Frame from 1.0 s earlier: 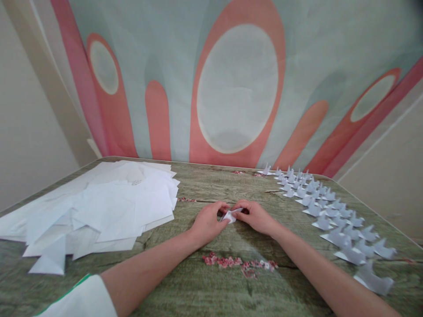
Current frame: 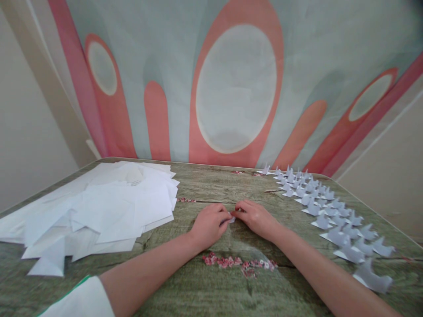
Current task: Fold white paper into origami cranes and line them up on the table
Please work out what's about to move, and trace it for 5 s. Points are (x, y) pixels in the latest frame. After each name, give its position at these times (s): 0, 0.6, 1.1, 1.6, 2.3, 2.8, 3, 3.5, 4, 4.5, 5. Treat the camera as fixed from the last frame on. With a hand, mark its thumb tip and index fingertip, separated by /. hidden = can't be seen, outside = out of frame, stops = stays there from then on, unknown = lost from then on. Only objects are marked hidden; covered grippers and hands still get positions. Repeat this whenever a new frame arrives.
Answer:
folded white paper crane: (231, 218) (232, 215) (231, 217) (230, 220) (230, 219) (229, 221) (229, 220) (235, 226) stops
left hand: (230, 221)/(232, 222) (233, 234)/(237, 223) (234, 237)/(236, 223) (235, 239)/(238, 224) (227, 249)/(233, 233) (212, 229)/(222, 230) (214, 224)/(230, 222) (227, 233)/(230, 223) (237, 244)/(239, 222) (238, 246)/(244, 225) (237, 228)/(242, 223)
right hand: (236, 217)/(233, 216) (244, 217)/(233, 218) (249, 212)/(236, 209) (248, 228)/(233, 219) (246, 228)/(234, 220) (247, 229)/(234, 220) (248, 228)/(234, 219) (244, 227)/(234, 220) (242, 228)/(234, 223) (245, 228)/(237, 228) (244, 228)/(239, 228)

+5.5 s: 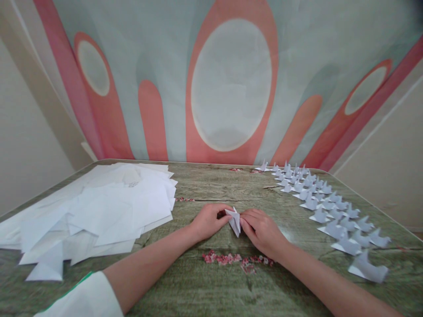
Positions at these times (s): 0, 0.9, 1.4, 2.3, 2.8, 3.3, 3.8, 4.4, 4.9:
left hand: (230, 218)/(236, 215) (231, 218)/(236, 207) (231, 221)/(236, 209) (231, 213)/(233, 202) (230, 214)/(223, 208) (233, 218)/(231, 210) (232, 221)/(234, 216) (231, 229)/(233, 226) (230, 238)/(231, 226)
right hand: (242, 221)/(238, 224) (240, 226)/(235, 223) (239, 226)/(236, 224) (240, 226)/(237, 224) (239, 227)/(236, 224) (239, 228)/(237, 225) (238, 227)/(236, 224) (235, 230)/(233, 218) (235, 232)/(231, 218)

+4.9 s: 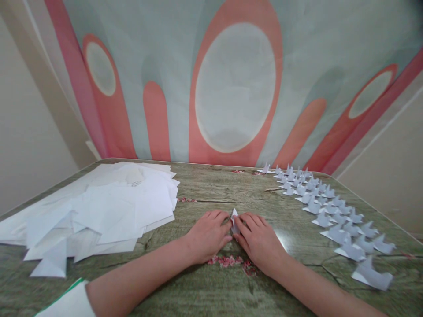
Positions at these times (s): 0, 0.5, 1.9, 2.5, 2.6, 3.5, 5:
folded white paper crane: (235, 222) (234, 222) (234, 220) (236, 221) (236, 221) (234, 227) (236, 235)
left hand: (232, 240)/(233, 227) (227, 229)/(231, 226) (233, 239)/(233, 227) (232, 233)/(234, 228) (232, 232)/(234, 229) (230, 229)/(226, 223) (236, 231)/(230, 230)
right hand: (237, 234)/(233, 220) (236, 235)/(232, 220) (238, 235)/(235, 231) (237, 231)/(238, 216) (236, 230)/(238, 215) (238, 228)/(241, 228) (236, 235)/(241, 243)

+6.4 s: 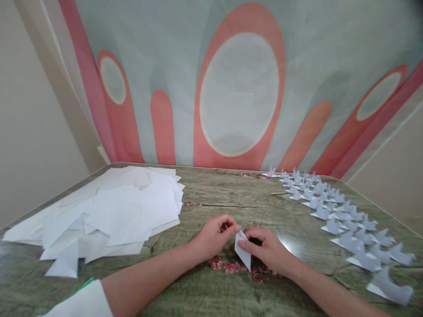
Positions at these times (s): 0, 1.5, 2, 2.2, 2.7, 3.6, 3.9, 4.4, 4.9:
folded white paper crane: (243, 247) (237, 240) (236, 239) (236, 239) (237, 240) (234, 234) stops
left hand: (240, 229)/(238, 233) (242, 235)/(242, 236) (241, 232)/(241, 235) (241, 231)/(242, 235) (242, 232)/(243, 234) (244, 228)/(247, 231) stops
right hand: (240, 243)/(244, 251) (248, 228)/(242, 221) (249, 228)/(244, 226) (249, 228)/(245, 226) (250, 228)/(247, 229) (248, 229)/(245, 230) (247, 229)/(244, 230) (246, 230)/(245, 230) (246, 229)/(246, 234)

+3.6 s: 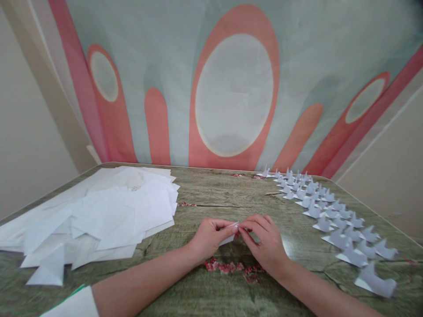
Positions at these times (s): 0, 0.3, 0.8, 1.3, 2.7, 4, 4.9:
folded white paper crane: (229, 235) (229, 234) (229, 233) (230, 233) (227, 229) (233, 238) (233, 226)
left hand: (239, 229)/(242, 231) (239, 228)/(241, 230) (239, 226)/(241, 230) (238, 227)/(241, 231) (235, 223)/(237, 230) (241, 233)/(244, 224) (233, 224)/(228, 215)

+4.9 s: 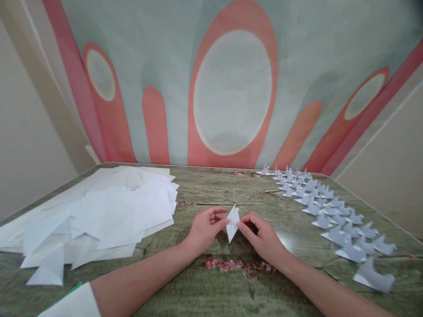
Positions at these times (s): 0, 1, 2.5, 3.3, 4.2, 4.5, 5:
left hand: (232, 222)/(228, 213) (230, 233)/(238, 230) (231, 236)/(231, 237) (231, 229)/(231, 228) (231, 226)/(227, 228) stops
right hand: (241, 224)/(241, 231) (241, 229)/(235, 230) (238, 238)/(234, 237) (240, 230)/(238, 234) (238, 227)/(240, 233) stops

